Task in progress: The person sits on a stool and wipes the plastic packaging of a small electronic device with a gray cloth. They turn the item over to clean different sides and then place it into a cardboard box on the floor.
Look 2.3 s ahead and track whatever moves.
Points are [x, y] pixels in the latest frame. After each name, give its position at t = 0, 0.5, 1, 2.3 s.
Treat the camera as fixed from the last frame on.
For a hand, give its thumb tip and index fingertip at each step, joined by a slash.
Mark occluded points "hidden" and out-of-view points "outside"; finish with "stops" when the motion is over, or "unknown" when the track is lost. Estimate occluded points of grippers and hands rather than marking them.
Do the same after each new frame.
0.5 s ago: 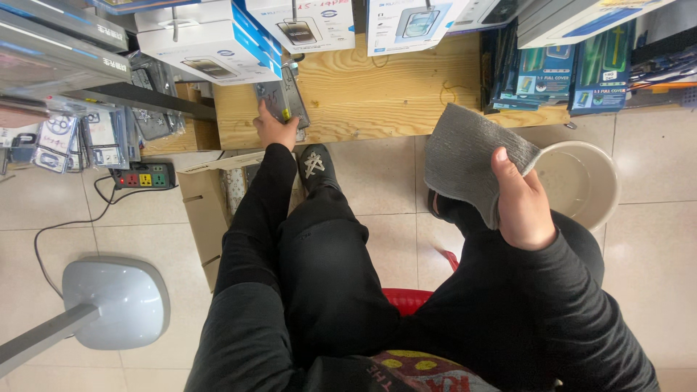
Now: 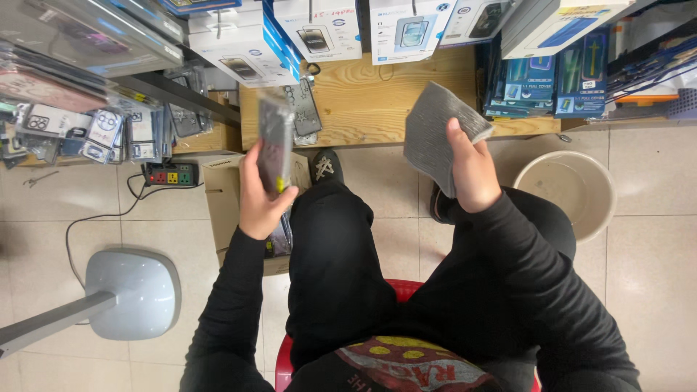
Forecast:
gray phone case in clear plastic packaging: [276, 147] [409, 117] [400, 131] [362, 135]
gray cloth: [438, 133] [462, 110] [456, 105] [431, 140]
left hand: [299, 186]/[259, 139] [413, 154]/[397, 124] [399, 162]/[389, 109] [338, 122]/[347, 94]
right hand: [456, 127]/[454, 121] [431, 110]/[434, 94] [432, 134]/[447, 66] [450, 140]/[425, 124]

